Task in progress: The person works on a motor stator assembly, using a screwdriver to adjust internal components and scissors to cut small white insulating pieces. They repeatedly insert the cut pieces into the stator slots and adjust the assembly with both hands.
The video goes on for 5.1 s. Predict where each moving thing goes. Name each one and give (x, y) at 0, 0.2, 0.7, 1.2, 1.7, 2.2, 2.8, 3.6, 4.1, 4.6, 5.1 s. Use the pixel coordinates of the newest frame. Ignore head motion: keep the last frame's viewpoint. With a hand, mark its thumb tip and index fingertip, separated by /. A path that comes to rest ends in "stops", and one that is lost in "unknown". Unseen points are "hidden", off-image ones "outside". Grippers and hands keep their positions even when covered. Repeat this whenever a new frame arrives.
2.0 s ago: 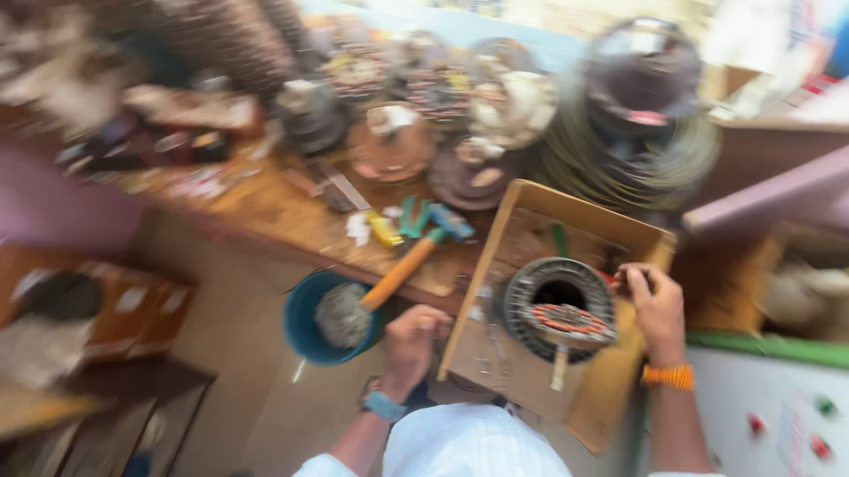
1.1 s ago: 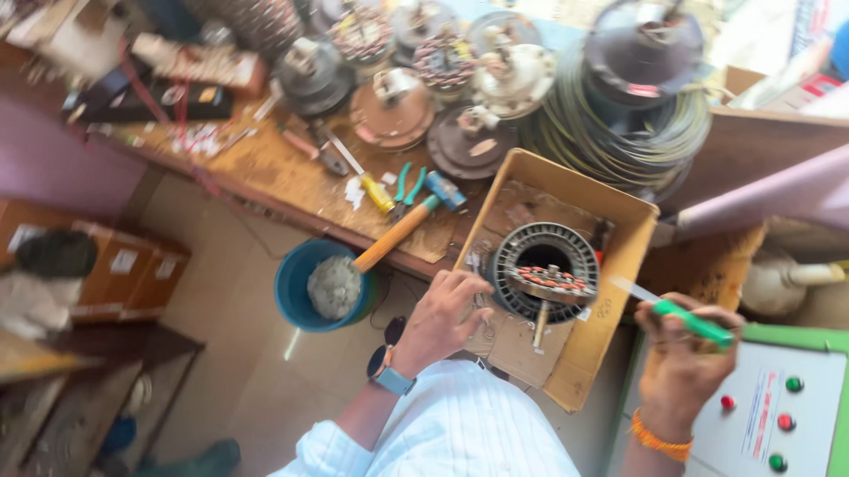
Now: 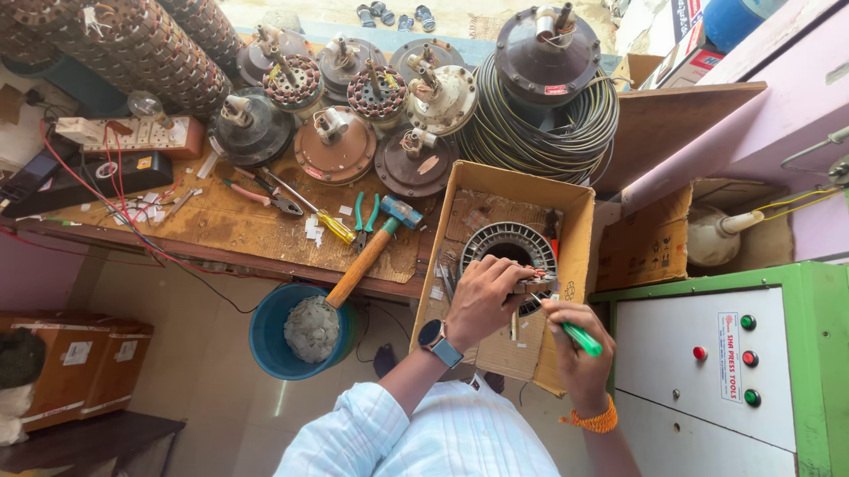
green-handled screwdriver: (570, 329) (580, 313) (563, 317) (605, 287) (561, 279) (565, 276) (550, 267) (598, 308) (562, 315) (556, 317) (589, 304)
left hand: (525, 296)/(531, 270) (524, 296)/(531, 273) (523, 295)/(531, 269) (522, 299)/(522, 256) (519, 298)/(516, 272) (520, 297)/(515, 272) (522, 301)/(517, 278) (505, 297)/(524, 275) (516, 301)/(539, 270) (519, 294)/(526, 270) (520, 297)/(534, 268)
right hand: (546, 318)/(551, 314) (558, 307)/(563, 299) (542, 309)/(547, 304) (590, 290)/(600, 277) (557, 292)/(569, 278) (565, 291)/(578, 279) (548, 282)/(560, 264) (598, 318)/(616, 314) (548, 314)/(561, 308) (539, 315)/(551, 311) (576, 304)/(583, 297)

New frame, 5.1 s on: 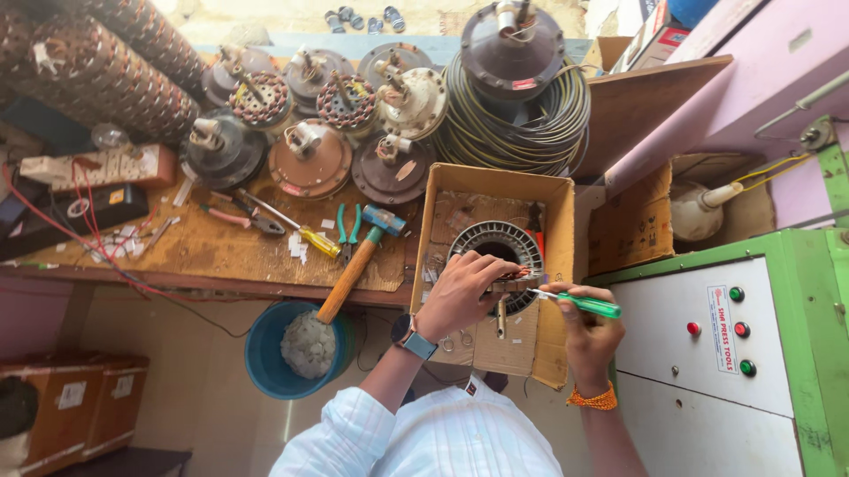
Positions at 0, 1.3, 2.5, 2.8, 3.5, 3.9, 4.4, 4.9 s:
steel scissors: (429, 279) (429, 279) (429, 279) (429, 279) (429, 279) (429, 279) (429, 279) (444, 323)
small white insulating piece: hidden hidden hidden hidden (441, 330) (437, 337) (433, 347) (405, 323)
left hand: (508, 297)/(518, 267) (500, 294)/(514, 259) (455, 289)/(443, 251) (380, 316)/(383, 289) (419, 350)/(423, 322) (448, 348)/(450, 341) (440, 348)/(436, 346) (403, 318)/(407, 314)
right hand: (563, 300)/(570, 292) (551, 248)/(544, 234) (502, 358)/(504, 352) (442, 307)/(443, 296) (447, 329)/(445, 325) (454, 356)/(449, 352) (442, 353)/(451, 345) (459, 355)/(469, 335)

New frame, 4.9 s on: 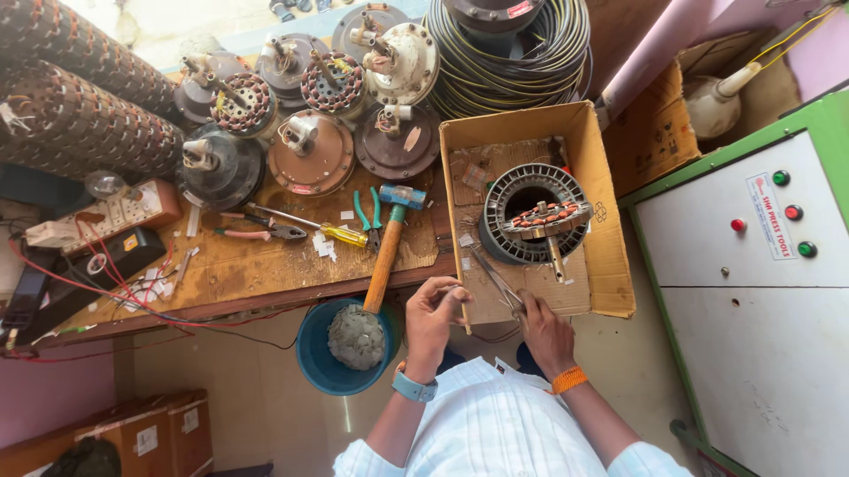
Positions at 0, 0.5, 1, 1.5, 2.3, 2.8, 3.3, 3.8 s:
steel scissors: (501, 285) (531, 341) (512, 329) (522, 314) (597, 255) (577, 252) (580, 252) (522, 308)
small white insulating piece: (463, 294) (470, 283) (491, 272) (496, 264) (487, 242) (517, 287) (528, 294) (482, 254)
left hand: (460, 289)/(463, 284) (462, 279)/(468, 275) (487, 265)/(491, 268) (494, 256)/(495, 261) (486, 243)/(494, 227) (516, 287)/(510, 268) (521, 288)/(526, 275) (480, 247)/(480, 243)
right hand: (518, 315)/(523, 292) (533, 352)/(529, 329) (518, 380)/(488, 341) (526, 363)/(501, 334) (558, 310)/(527, 271) (527, 290)/(525, 275) (524, 282)/(528, 265) (524, 354)/(493, 322)

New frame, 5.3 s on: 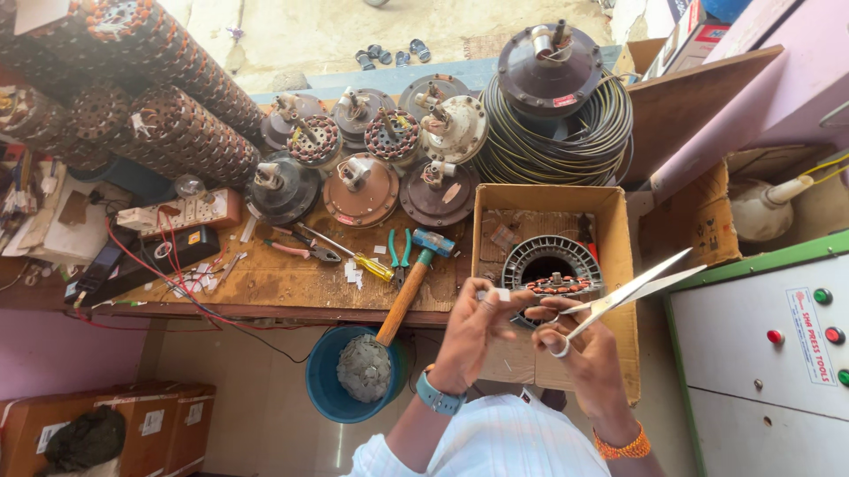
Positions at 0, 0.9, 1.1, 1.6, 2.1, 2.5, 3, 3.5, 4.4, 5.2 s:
steel scissors: (605, 305) (519, 348) (517, 351) (512, 355) (616, 352) (573, 333) (577, 333) stops
small white insulating piece: (500, 294) (495, 299) (491, 297) (484, 301) (474, 301) (484, 321) (528, 360) (521, 360) (514, 354) (539, 357)
left hand: (492, 293)/(496, 295) (490, 293)/(494, 294) (486, 294)/(488, 294) (479, 293)/(483, 295) (468, 301)/(471, 301) (479, 325)/(480, 312) (518, 357)/(517, 357) (511, 357)/(510, 355) (512, 349)/(507, 353) (537, 362)/(537, 353)
right hand: (547, 338)/(544, 309) (528, 414)/(516, 393) (526, 412)/(518, 398) (520, 404)/(518, 402) (602, 360)/(608, 345) (570, 346)/(581, 343) (551, 376)/(551, 355) (525, 368)/(527, 351) (523, 356)/(523, 348) (541, 357)/(542, 343)

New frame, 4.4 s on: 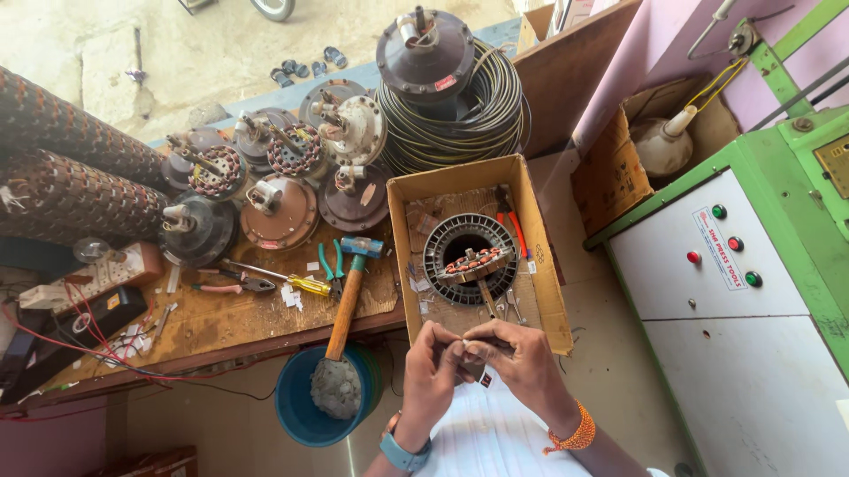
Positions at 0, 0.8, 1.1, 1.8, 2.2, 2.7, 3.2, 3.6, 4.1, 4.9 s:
copper-wound stator with shaft: (475, 265) (475, 265) (475, 265) (475, 265) (475, 265) (475, 265) (475, 265) (495, 250) (486, 245) (486, 244)
small white insulating piece: (464, 344) (487, 341) (476, 348) (479, 356) (487, 346) (484, 357) (496, 344) (519, 263) (497, 257) (500, 244)
left hand: (461, 340)/(458, 345) (485, 348)/(482, 340) (468, 350)/(471, 345) (474, 351)/(471, 355) (477, 347)/(469, 347) (483, 373)/(478, 353) (485, 358)/(489, 339) (491, 261)/(490, 221) (487, 256)/(484, 229) (490, 249)/(487, 235)
right hand: (471, 345)/(471, 337) (491, 341)/(490, 326) (484, 350)/(482, 339) (485, 358)/(484, 345) (486, 346)/(486, 337) (493, 351)/(492, 352) (511, 338)/(504, 338) (528, 262)/(529, 259) (503, 259)/(505, 255) (505, 244)/(508, 239)

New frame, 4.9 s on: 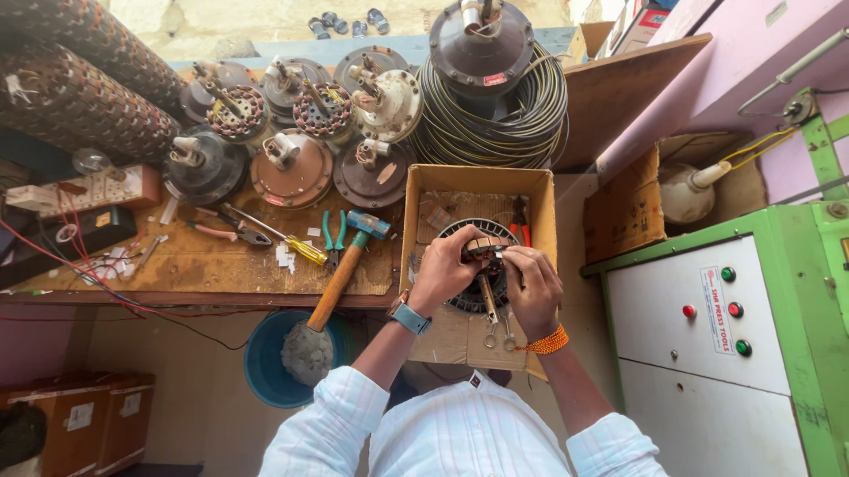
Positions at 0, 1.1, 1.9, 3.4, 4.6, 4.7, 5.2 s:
copper-wound stator with shaft: (486, 252) (486, 263) (484, 273) (490, 282) (501, 274) (501, 276) (489, 277)
left hand: (488, 256)/(488, 242) (489, 271)/(491, 261) (492, 283)/(494, 268) (496, 290)/(479, 275) (495, 294)/(500, 267) stops
right hand: (504, 256)/(508, 251) (503, 269)/(501, 263) (497, 278)/(498, 268) (503, 292)/(499, 271) (513, 284)/(513, 243) (519, 278)/(513, 241) (532, 281)/(530, 253)

